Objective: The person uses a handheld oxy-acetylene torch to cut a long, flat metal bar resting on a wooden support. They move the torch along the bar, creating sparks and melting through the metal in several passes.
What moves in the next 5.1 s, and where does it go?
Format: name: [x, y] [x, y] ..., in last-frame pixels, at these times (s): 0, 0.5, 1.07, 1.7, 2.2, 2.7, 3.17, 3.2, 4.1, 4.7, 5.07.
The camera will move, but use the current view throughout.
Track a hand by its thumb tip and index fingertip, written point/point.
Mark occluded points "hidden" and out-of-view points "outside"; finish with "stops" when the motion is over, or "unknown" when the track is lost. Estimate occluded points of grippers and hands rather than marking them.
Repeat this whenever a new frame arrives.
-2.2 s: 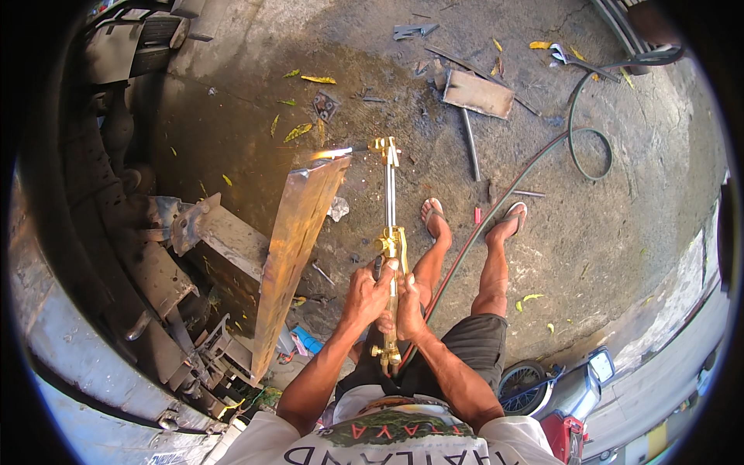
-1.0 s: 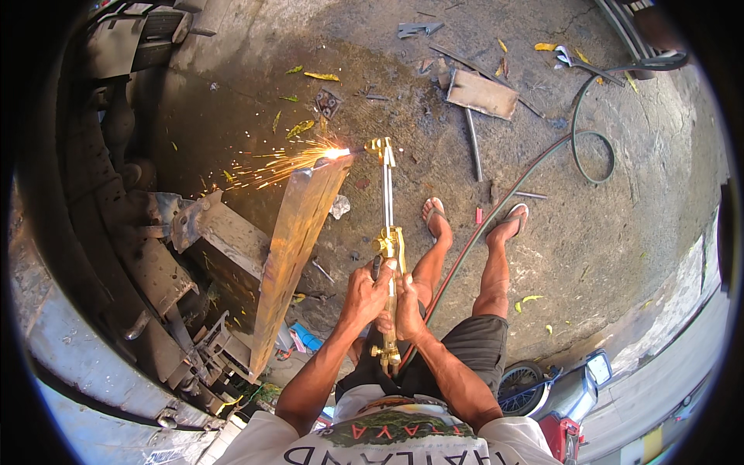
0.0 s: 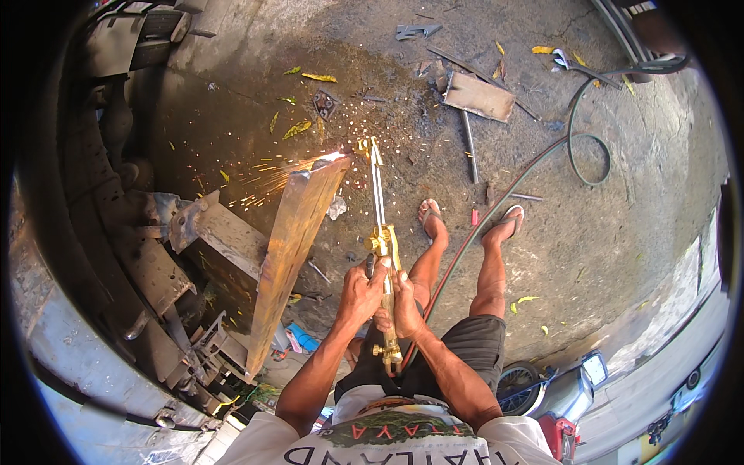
brass cutting torch: [382, 242] [409, 233] [556, 213] [547, 264] [518, 322] [489, 339] [521, 300] [528, 293] [539, 284] [522, 343] [515, 386]
small dark lighter: [371, 265] [379, 275] [430, 348] [471, 340] [522, 360] [514, 363] [517, 347] [517, 345] [520, 355] [473, 389] [524, 386]
left hand: [386, 260]/[386, 271] [394, 267]/[392, 255] [435, 348]/[438, 355] [476, 338]/[485, 340] [525, 360]/[530, 363] [515, 361]/[521, 356] [531, 348]/[534, 335] [531, 345]/[536, 334] [535, 353]/[542, 352] [476, 385]/[488, 379] [529, 382]/[529, 388]
right hand: [407, 269]/[376, 299] [436, 257]/[403, 287] [577, 230]/[540, 262] [561, 265]/[547, 283] [511, 327]/[520, 328] [484, 344]/[501, 337] [508, 323]/[519, 317] [512, 318]/[522, 313] [524, 303]/[533, 300] [505, 346]/[514, 340] [496, 386]/[505, 374]

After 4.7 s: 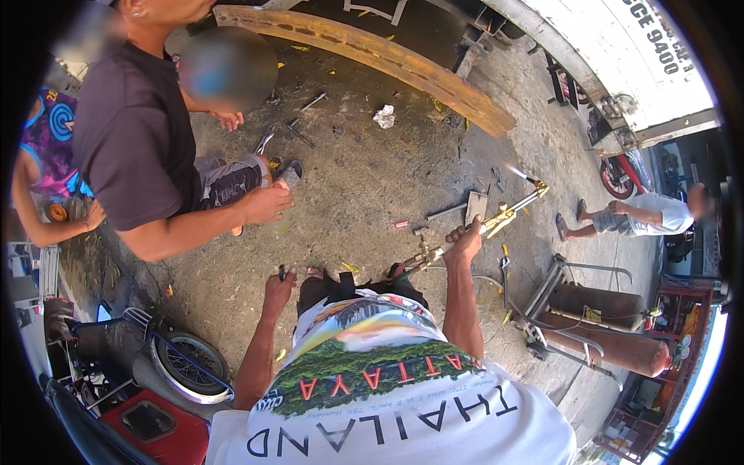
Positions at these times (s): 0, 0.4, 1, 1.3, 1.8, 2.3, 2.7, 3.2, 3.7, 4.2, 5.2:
brass cutting torch: [491, 226] [494, 225] [415, 142] [373, 100] [299, 64] [287, 72] [270, 52] [233, 32] [205, 31] [204, 23] [218, 30]
small dark lighter: [281, 273] [274, 350] [252, 308] [243, 288] [229, 254] [193, 153] [246, 74] [221, 48] [188, 44] [191, 35] [210, 33]
left hand: [298, 270]/[299, 285] [284, 351]/[273, 358] [196, 256]/[198, 248] [247, 306]/[240, 300] [236, 255]/[239, 262] [198, 152]/[199, 164] [255, 67]/[261, 77] [231, 41]/[241, 39] [193, 34]/[208, 34] [197, 25]/[208, 27] [217, 24]/[222, 28]
right hand: [483, 218]/[472, 230] [483, 216]/[471, 228] [398, 147]/[393, 164] [352, 114]/[355, 128] [286, 82]/[295, 90] [276, 88]/[292, 91] [269, 69]/[278, 69] [234, 46]/[242, 40] [208, 40]/[219, 35] [200, 29]/[218, 22] [219, 36]/[233, 33]

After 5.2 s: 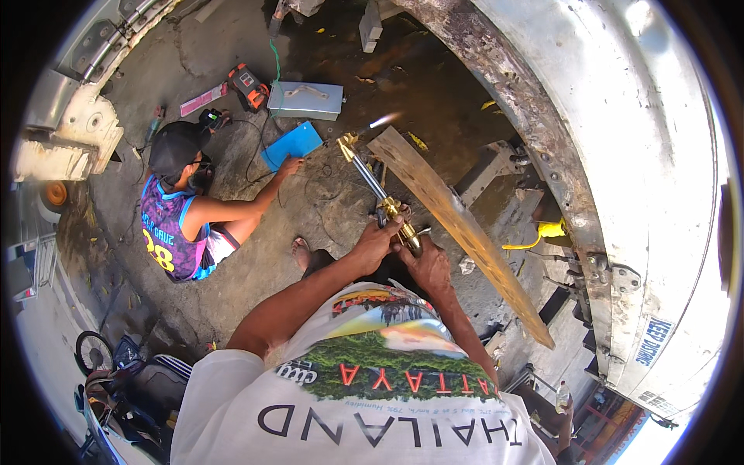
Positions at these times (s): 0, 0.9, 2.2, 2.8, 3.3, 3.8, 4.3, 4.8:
right hand: [401, 249]/[419, 246] [417, 243]/[431, 244] stops

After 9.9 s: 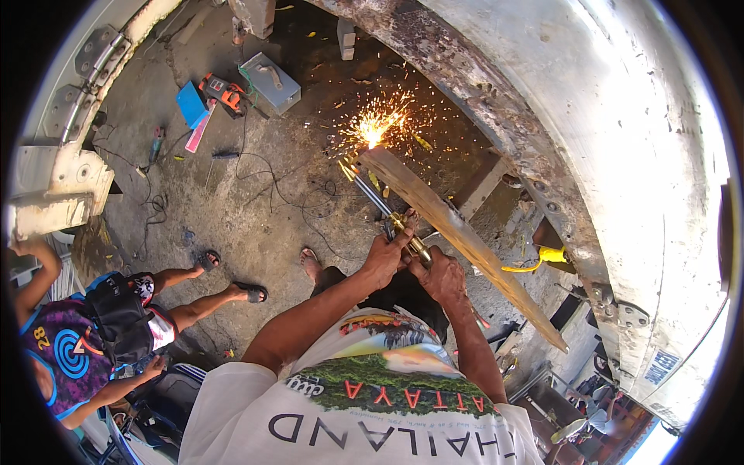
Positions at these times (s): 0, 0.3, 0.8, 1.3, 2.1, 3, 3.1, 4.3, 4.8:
brass cutting torch: [399, 224] [400, 224] [399, 223] [398, 223] [399, 223] [398, 226] [398, 226] [399, 221] [372, 230]
small dark lighter: [389, 231] [390, 231] [389, 231] [389, 231] [390, 230] [389, 234] [389, 234] [389, 229] [358, 233]
left hand: [410, 231]/[412, 240] [411, 230]/[413, 240] [410, 229]/[411, 240] [409, 230]/[411, 240] [412, 229]/[412, 239] [411, 232]/[412, 243] [412, 231]/[413, 243] [411, 227]/[411, 237] [380, 235]/[380, 241]
right hand: [412, 261]/[430, 258] [413, 261]/[430, 257] [413, 261]/[430, 258] [412, 261]/[430, 258] [411, 261]/[429, 258] [410, 265]/[428, 260] [410, 264]/[428, 261] [409, 257]/[426, 243] [379, 269]/[404, 266]

